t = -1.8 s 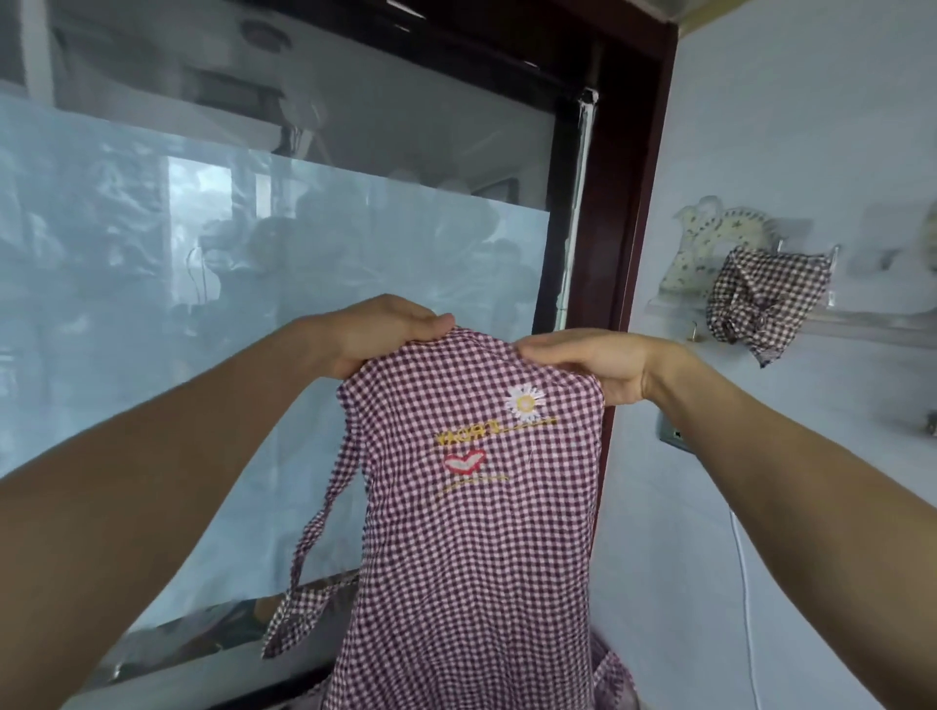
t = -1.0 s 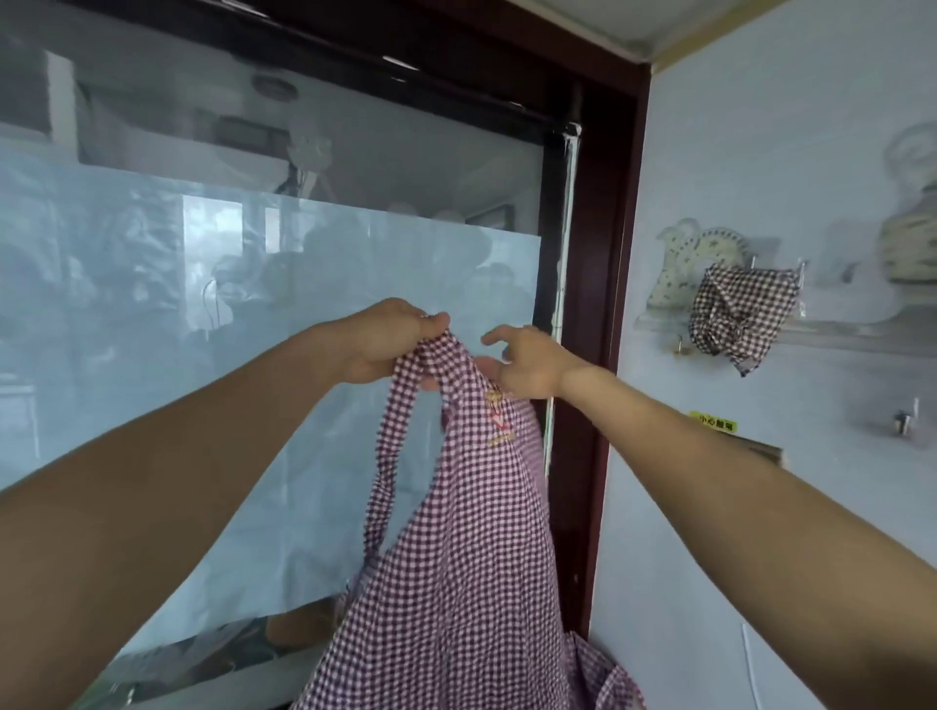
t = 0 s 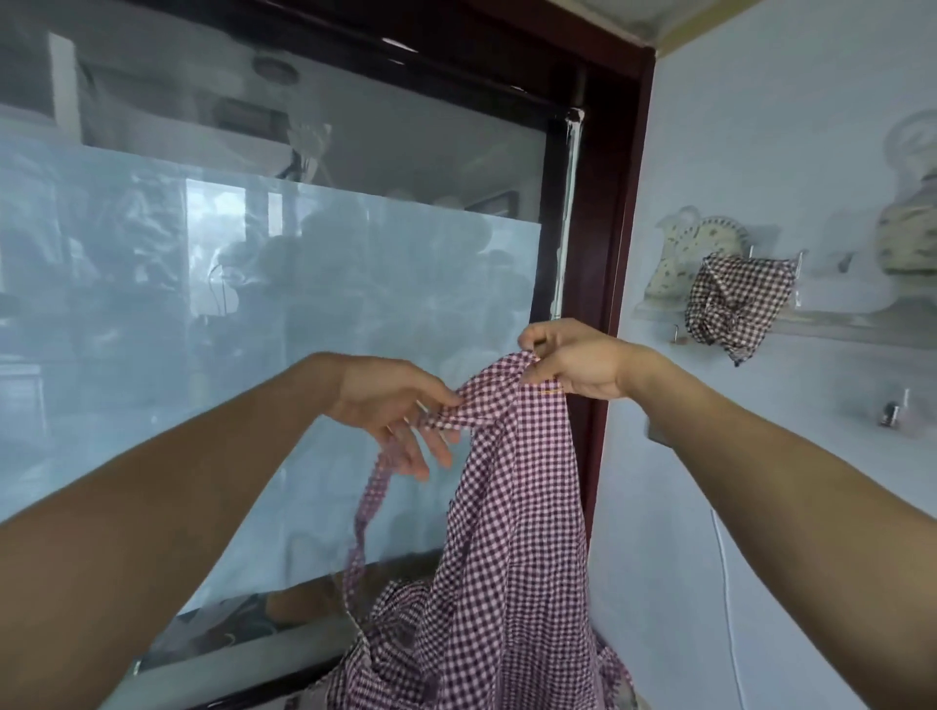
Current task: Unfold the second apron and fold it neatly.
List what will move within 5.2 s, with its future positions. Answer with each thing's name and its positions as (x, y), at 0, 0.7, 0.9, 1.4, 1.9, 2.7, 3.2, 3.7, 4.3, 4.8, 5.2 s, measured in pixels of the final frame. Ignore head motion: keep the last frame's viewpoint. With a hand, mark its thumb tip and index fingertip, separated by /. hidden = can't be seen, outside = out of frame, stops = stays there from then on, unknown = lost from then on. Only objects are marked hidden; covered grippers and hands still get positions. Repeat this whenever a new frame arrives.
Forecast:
purple gingham apron with daisy embroidery: (512, 578) (527, 552) (517, 553) (488, 560) (512, 530) (496, 570) (501, 542) (467, 577) (518, 582) (529, 603) (514, 588)
left hand: (470, 408)/(458, 439) (492, 348)/(482, 361) (474, 293)/(448, 329) (511, 275)/(477, 309) (453, 342)/(426, 330) (496, 342)/(459, 335) (446, 316)/(434, 337) (424, 370)/(413, 380) (512, 413)/(502, 421) (589, 481)/(578, 498) (474, 418)/(459, 438)
right hand: (522, 386)/(517, 359) (560, 351)/(549, 324) (577, 355)/(561, 338) (453, 410)/(479, 346) (557, 357)/(548, 362) (512, 416)/(512, 406) (615, 349)/(593, 358) (641, 349)/(596, 350) (530, 290)/(527, 266) (537, 299)/(529, 288) (605, 357)/(611, 358)

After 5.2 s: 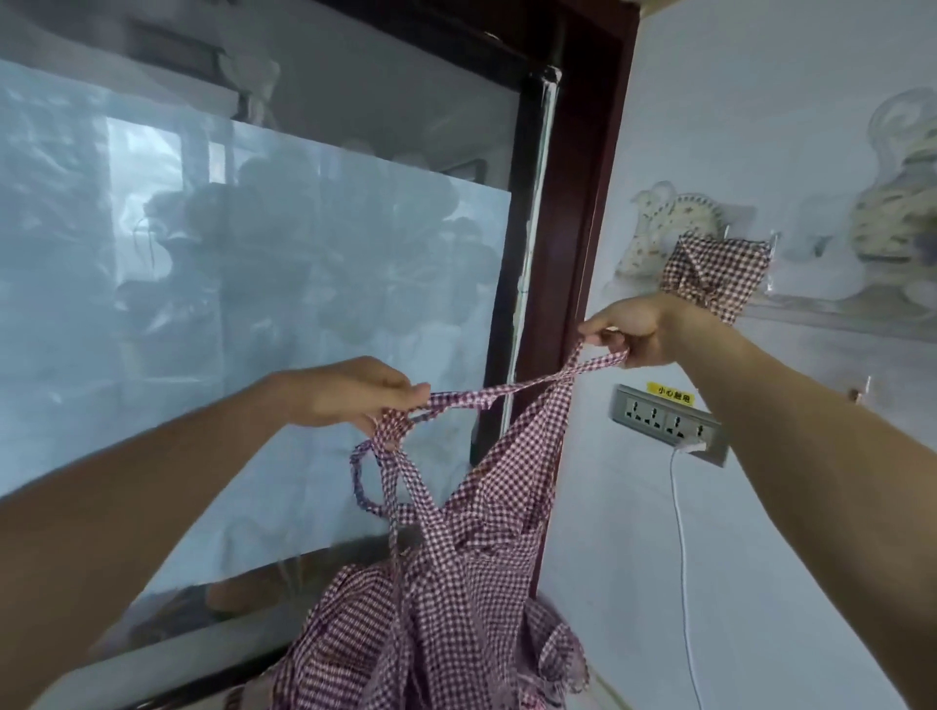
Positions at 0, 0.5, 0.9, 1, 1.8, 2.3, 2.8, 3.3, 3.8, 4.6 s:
purple gingham apron with daisy embroidery: (476, 586) (446, 601) (423, 602) (420, 589) (496, 561) (488, 564) (456, 569) (441, 543) (420, 513) (422, 547)
left hand: (437, 402)/(419, 423) (449, 291)/(455, 280) (358, 382)/(360, 347) (331, 356)/(325, 338) (374, 477)/(342, 452) (477, 404)/(479, 416) (419, 310)/(432, 330) (430, 263)/(450, 282) (413, 218)/(404, 246) (420, 286)/(423, 310)
right hand: (578, 336)/(584, 338) (428, 419)/(449, 419) (510, 397)/(507, 403) (520, 371)/(512, 374) (533, 336)/(528, 335) (525, 322)/(521, 328) (578, 319)/(577, 316) (452, 324)/(459, 323) (471, 352)/(470, 342) (382, 384)/(420, 306)

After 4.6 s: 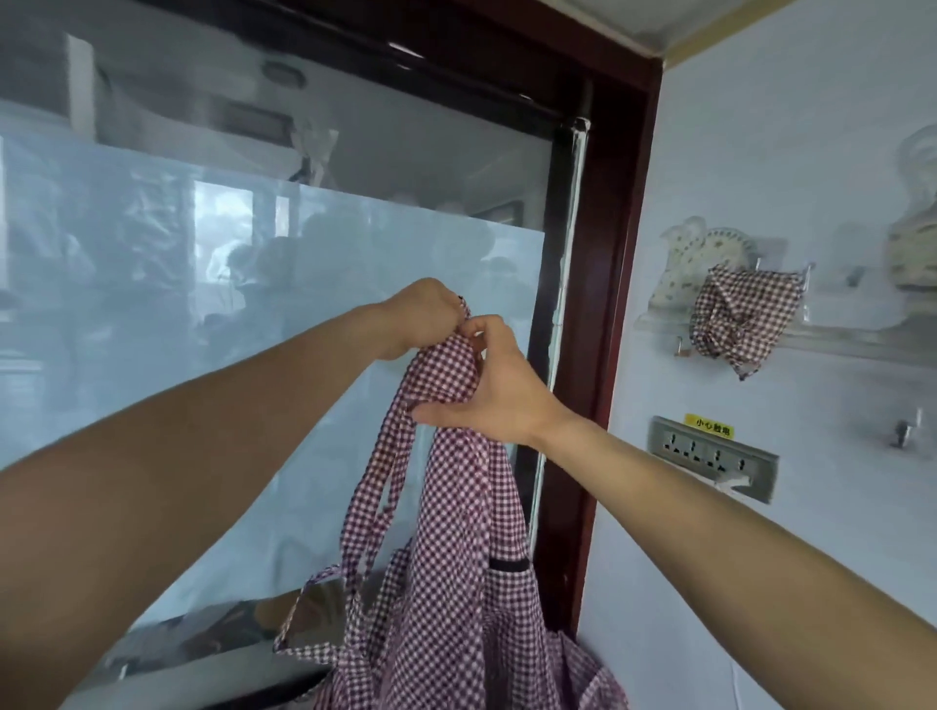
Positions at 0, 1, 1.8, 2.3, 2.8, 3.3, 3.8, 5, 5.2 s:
purple gingham apron with daisy embroidery: (454, 564) (450, 585) (510, 615) (530, 649) (527, 668) (561, 652) (556, 646) (551, 643) (542, 640)
left hand: (455, 323)/(457, 344) (471, 356)/(441, 373) (435, 326)/(422, 346) (498, 355)/(488, 367) (540, 407)/(530, 420) (472, 436)/(444, 442) (491, 452)/(485, 448) (448, 392)/(425, 392) (450, 382)/(453, 363)
right hand: (419, 410)/(454, 341) (433, 397)/(454, 373) (554, 517)/(571, 516) (538, 603)/(535, 586) (524, 454)/(493, 447) (502, 426)/(498, 420) (509, 412)/(518, 401) (514, 387)/(516, 392) (507, 389)/(505, 392)

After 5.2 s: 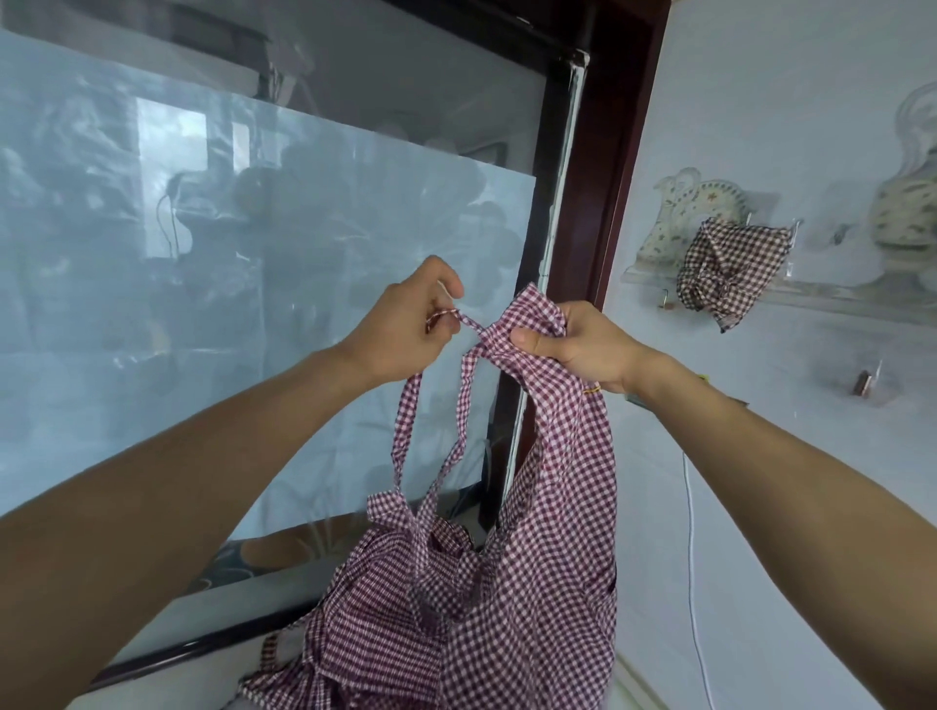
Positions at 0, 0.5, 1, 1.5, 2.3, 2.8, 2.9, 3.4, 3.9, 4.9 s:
purple gingham apron with daisy embroidery: (542, 564) (565, 570) (588, 585) (516, 594) (458, 570) (497, 627) (494, 638) (474, 637) (466, 616) outside
left hand: (453, 326)/(457, 307) (505, 385)/(506, 402) (443, 391)/(398, 402) (401, 302)/(382, 312) (436, 185)/(382, 217) (547, 306)/(497, 315) (545, 300)/(514, 311) (503, 552)/(493, 537) (401, 512)/(394, 527) (485, 638)/(477, 643)
right hand: (512, 335)/(508, 338) (536, 354)/(519, 354) (600, 354)/(595, 366) (599, 389)/(595, 383) (600, 354)/(605, 316) (488, 346)/(491, 340) (495, 343)/(505, 336) (537, 272)/(563, 272) (635, 334)/(653, 347) (486, 661)/(463, 621)

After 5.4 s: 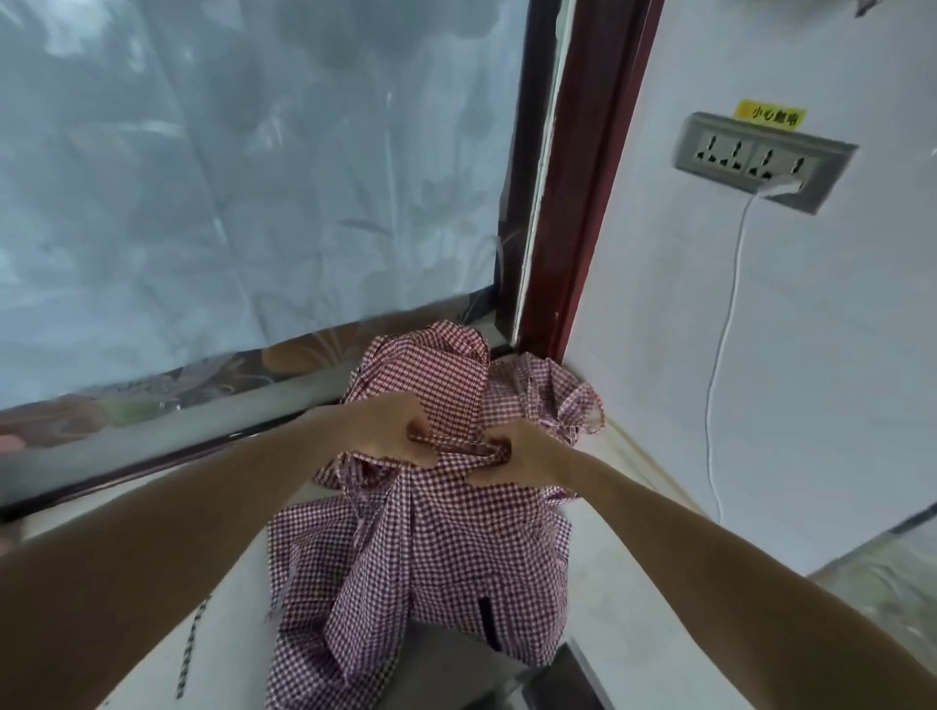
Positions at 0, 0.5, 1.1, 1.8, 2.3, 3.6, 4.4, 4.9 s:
purple gingham apron with daisy embroidery: (425, 556) (439, 550) (441, 544) (449, 530) (456, 515) (477, 493) (487, 488) (494, 469)
left hand: (441, 461)/(403, 451) (433, 344)/(423, 349) (471, 481)/(462, 479) (487, 450)/(474, 458) (467, 450)/(459, 436) (457, 499)/(459, 487) (454, 506)/(442, 510) (352, 478)/(348, 480)
right hand: (468, 477)/(479, 465) (475, 481)/(472, 449) (495, 444)/(501, 453) (510, 445)/(509, 432) (515, 421)/(513, 410) (558, 395)/(556, 384) (566, 382)/(570, 368) (594, 376)/(603, 362)

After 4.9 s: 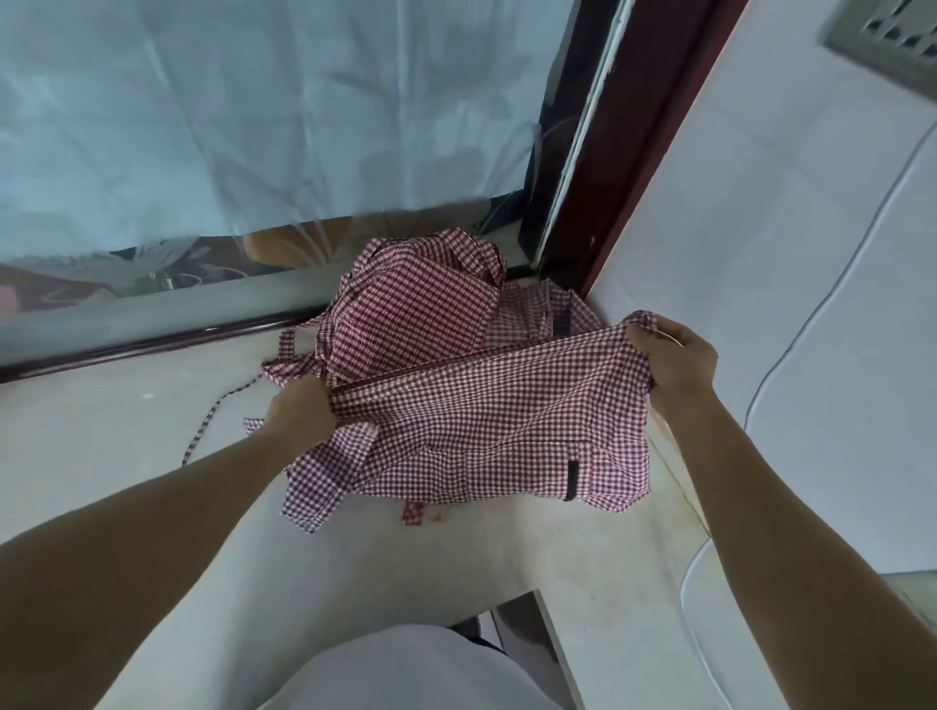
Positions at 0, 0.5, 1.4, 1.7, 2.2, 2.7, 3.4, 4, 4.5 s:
purple gingham apron with daisy embroidery: (483, 425) (464, 412) (442, 406) (435, 497) (425, 527) (434, 516) (422, 528) (430, 528) (382, 529)
left hand: (322, 407)/(319, 408) (263, 336)/(266, 328) (237, 342)/(229, 363) (195, 410)/(195, 423) (237, 444)/(230, 446) (257, 598)/(233, 615) (216, 613)/(210, 619) (243, 560)/(230, 584) (182, 559)/(156, 526)
right hand: (625, 334)/(641, 319) (649, 340)/(663, 331) (610, 354)/(615, 367) (616, 347)/(637, 357) (382, 525)/(385, 501) (364, 570)/(388, 496) (372, 620)/(388, 500) (370, 558)/(394, 504) (373, 539)/(365, 500)

